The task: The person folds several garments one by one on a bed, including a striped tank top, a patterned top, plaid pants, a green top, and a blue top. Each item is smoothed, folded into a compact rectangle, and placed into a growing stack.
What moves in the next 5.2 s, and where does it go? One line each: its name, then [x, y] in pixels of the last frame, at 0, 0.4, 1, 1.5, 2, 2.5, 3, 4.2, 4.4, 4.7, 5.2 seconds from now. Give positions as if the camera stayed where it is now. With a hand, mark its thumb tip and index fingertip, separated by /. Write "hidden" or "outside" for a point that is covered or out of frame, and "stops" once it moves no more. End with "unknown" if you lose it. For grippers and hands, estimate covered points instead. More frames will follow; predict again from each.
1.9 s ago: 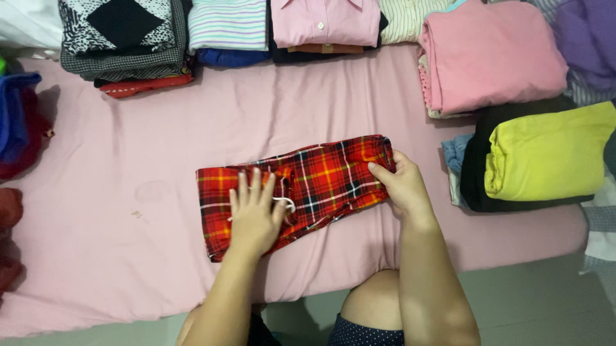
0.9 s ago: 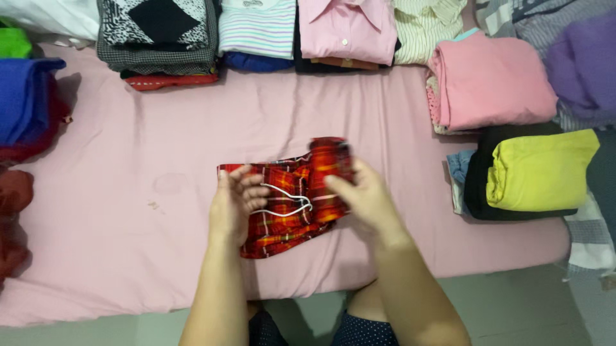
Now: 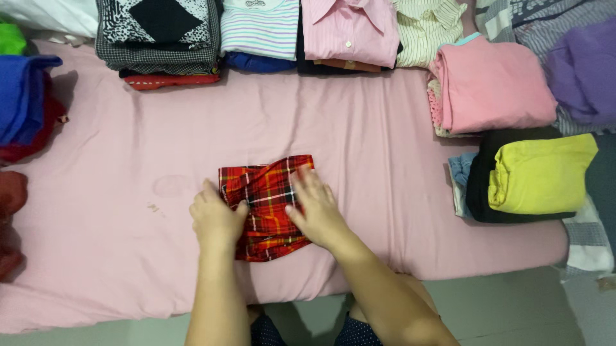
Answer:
red plaid pants: [269, 209] [274, 210] [288, 192] [287, 194] [322, 182] [601, 153] [565, 170] [273, 199] [232, 147] [199, 8] outside
left hand: [241, 204]/[205, 182] [238, 204]/[233, 189] [231, 195]/[231, 189] [258, 192]/[258, 186] [242, 181]/[248, 177] [260, 189]/[260, 183] [265, 195]/[264, 187] [251, 201]/[247, 182] [212, 155]/[202, 131] [172, 49]/[153, 30] outside
right hand: [291, 202]/[299, 171] [304, 200]/[303, 186] [341, 191]/[332, 185] [318, 196]/[311, 180] [338, 190]/[325, 174] [602, 199]/[594, 169] [575, 202]/[567, 178] [315, 227]/[307, 204] [326, 187]/[325, 165] [300, 116]/[296, 100] [292, 106]/[292, 93]

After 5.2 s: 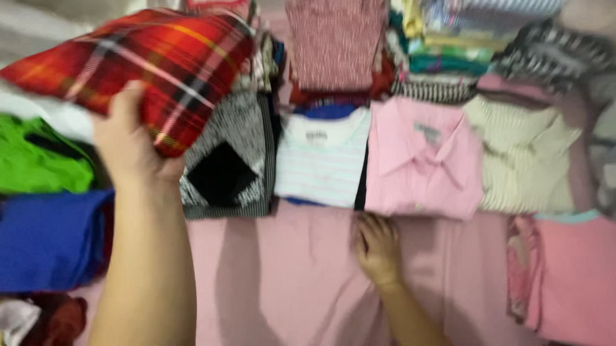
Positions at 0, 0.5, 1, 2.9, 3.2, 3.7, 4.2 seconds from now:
red plaid pants: [144, 72] outside outside hidden hidden hidden hidden
left hand: [132, 84]/[115, 62] [147, 38]/[141, 8] [218, 30]/outside unknown
right hand: [358, 234]/[359, 217] [364, 249]/[364, 232] [365, 252]/[365, 237] outside/[399, 308] outside unknown

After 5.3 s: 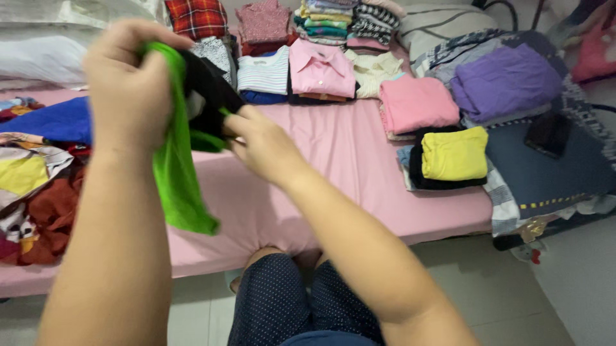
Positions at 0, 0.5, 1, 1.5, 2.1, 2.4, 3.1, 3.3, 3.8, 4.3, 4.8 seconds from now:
green and black sleeveless top: [188, 135] [218, 123] [255, 100] [253, 173] [282, 195] [280, 196] [268, 108] [256, 131] [274, 175] [276, 169] [276, 175]
left hand: [155, 59]/[167, 47] [17, 44]/[23, 30] [49, 78]/[56, 68] unknown
right hand: [232, 146]/[227, 127] [411, 118]/[413, 115] [442, 74]/[441, 64] [429, 157]/[424, 153] [392, 168]/[394, 163] [359, 163]/[364, 159] [372, 125]/[372, 118] [379, 154]/[373, 148] [332, 188]/[330, 175] [304, 176]/[308, 172] [304, 194]/[304, 188]

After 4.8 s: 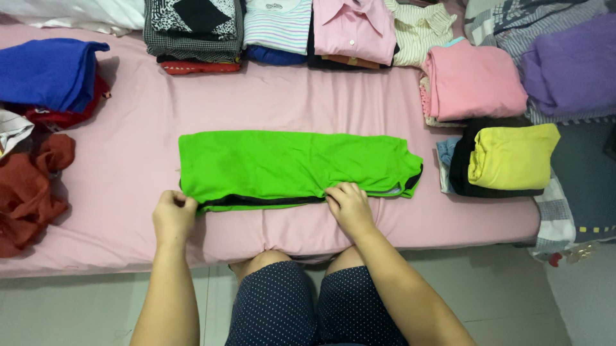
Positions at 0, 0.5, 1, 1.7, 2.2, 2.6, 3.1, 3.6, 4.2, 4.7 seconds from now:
green and black sleeveless top: [294, 168] [295, 176] [301, 185] [296, 183] [293, 182] [290, 179] [297, 173] [290, 178] [293, 180] [244, 197]
left hand: [188, 197]/[180, 200] [184, 193]/[164, 196] [212, 214]/[189, 198] [304, 195]/[301, 190] [305, 199]/[303, 195] [305, 205]/[304, 200] [184, 200]/[169, 200] [162, 187]/[162, 187] [164, 212]/[157, 211] outside
right hand: [327, 199]/[327, 192] [402, 200]/[401, 182] [414, 202]/[423, 181] [322, 208]/[323, 203] [315, 212]/[329, 205] [309, 215]/[323, 193] [312, 214]/[313, 208] [317, 210]/[317, 209] [319, 207]/[318, 203] [407, 162]/[400, 159]

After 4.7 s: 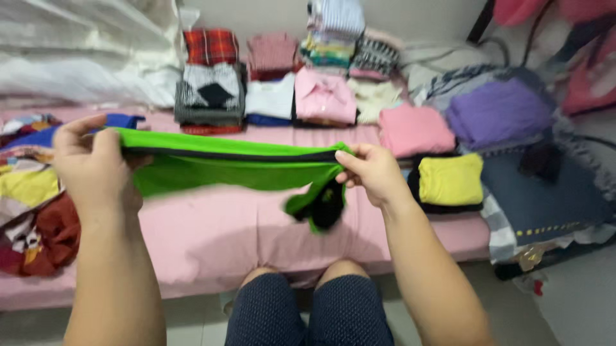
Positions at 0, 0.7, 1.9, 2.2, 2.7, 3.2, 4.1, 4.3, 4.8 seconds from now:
green and black sleeveless top: [245, 171] [252, 143] [206, 120] [189, 141] [261, 205] [273, 203] [281, 199] stops
left hand: [115, 126]/[103, 114] [131, 94]/[127, 67] outside outside [123, 159]/[111, 164] [182, 180]/[165, 178] [275, 189]/[263, 172] [300, 176]/[293, 165] [295, 180]/[287, 165]
right hand: [338, 150]/[336, 152] [344, 168]/[348, 156] [324, 178]/[324, 164] [367, 185]/[361, 171] [403, 172]/[399, 159] [379, 175]/[384, 162] [351, 185]/[353, 167] [340, 194]/[342, 178] [352, 191]/[359, 174]

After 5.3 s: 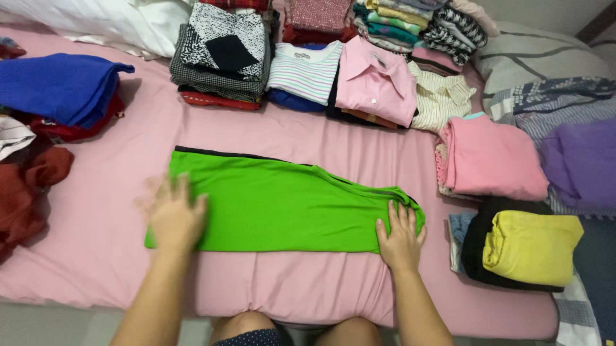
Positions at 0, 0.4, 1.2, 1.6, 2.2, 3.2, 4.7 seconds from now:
green and black sleeveless top: [279, 207] [279, 207] [287, 211] [358, 155] [346, 141] [321, 198] [322, 212]
left hand: [209, 199]/[187, 174] [291, 189]/[287, 164] [320, 171]/[310, 162] [318, 106]/[315, 64] [294, 183]/[304, 156] [288, 242]/[286, 228] [267, 264]/[294, 247]
right hand: [379, 222]/[393, 202] [380, 220]/[394, 200] [358, 238]/[356, 224] [434, 155]/[472, 107] [401, 198]/[398, 177] [356, 255]/[360, 240] [364, 269]/[348, 251]

